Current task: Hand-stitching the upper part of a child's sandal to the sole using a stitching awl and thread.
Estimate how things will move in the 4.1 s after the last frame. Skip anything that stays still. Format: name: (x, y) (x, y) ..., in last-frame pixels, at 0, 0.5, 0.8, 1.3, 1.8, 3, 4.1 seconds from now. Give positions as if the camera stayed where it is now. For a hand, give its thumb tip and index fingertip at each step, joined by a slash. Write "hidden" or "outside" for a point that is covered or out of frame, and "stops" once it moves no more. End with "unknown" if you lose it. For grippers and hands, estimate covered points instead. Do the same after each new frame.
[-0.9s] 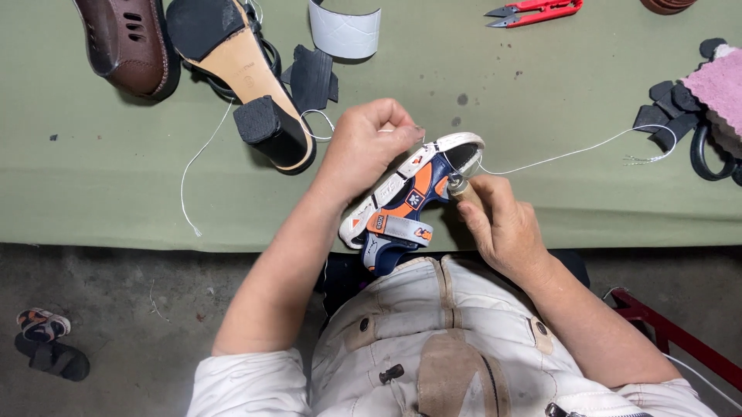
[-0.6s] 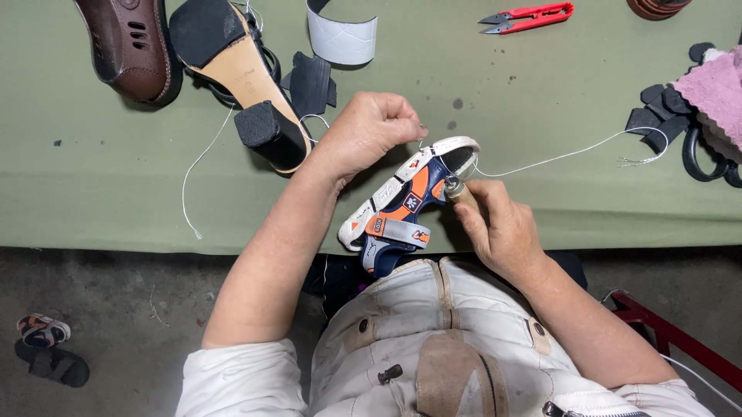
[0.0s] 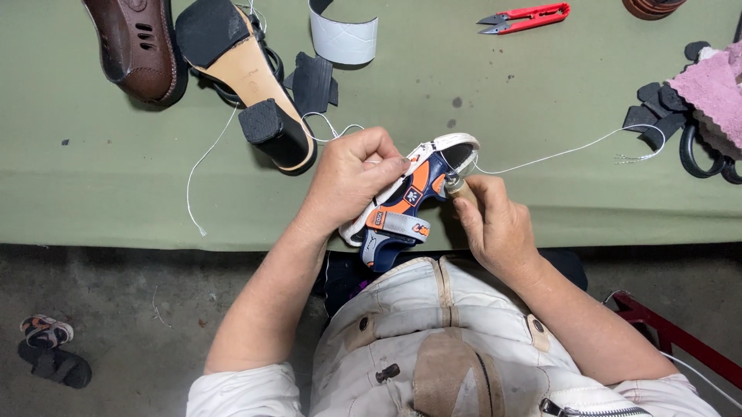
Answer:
navy and orange child's sandal: (407, 199) (408, 202) (408, 201) (420, 226) (429, 231) (418, 223) (417, 216)
white stitching thread: (408, 160) (399, 160) (407, 138) (419, 173) (444, 185) (435, 154) (418, 153)
left hand: (401, 163)/(400, 165) (407, 163)/(411, 161) (398, 140)/(401, 141) (428, 174)/(431, 173) (425, 196)/(426, 197) (427, 154)/(423, 155) (414, 150)/(411, 150)
right hand: (461, 201)/(466, 184) (450, 205)/(467, 176) (452, 201)/(466, 176) (452, 193)/(471, 152) (453, 185)/(455, 179) (443, 147)/(451, 158) (442, 134)/(450, 148)

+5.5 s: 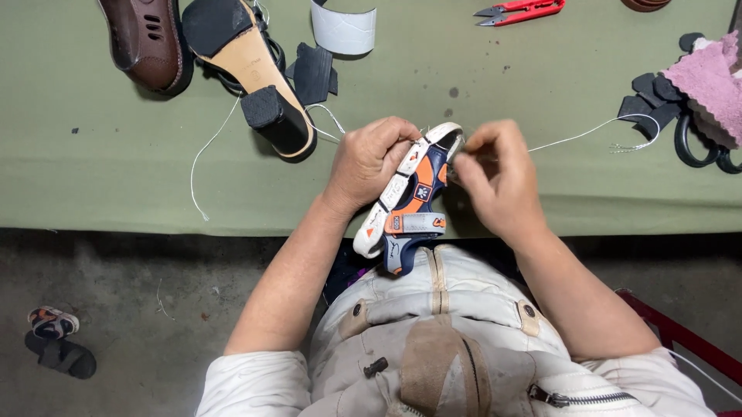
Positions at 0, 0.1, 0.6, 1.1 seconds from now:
navy and orange child's sandal: (413, 195) (410, 195) (397, 195) (379, 201)
white stitching thread: (422, 131) (424, 134) (419, 141) (404, 148)
left hand: (413, 138)/(421, 137) (412, 141)/(420, 139) (407, 148)/(414, 145) (405, 152)/(412, 147)
right hand: (454, 157)/(466, 145) (447, 174)/(454, 158) (440, 160)/(433, 165) (416, 185)/(409, 168)

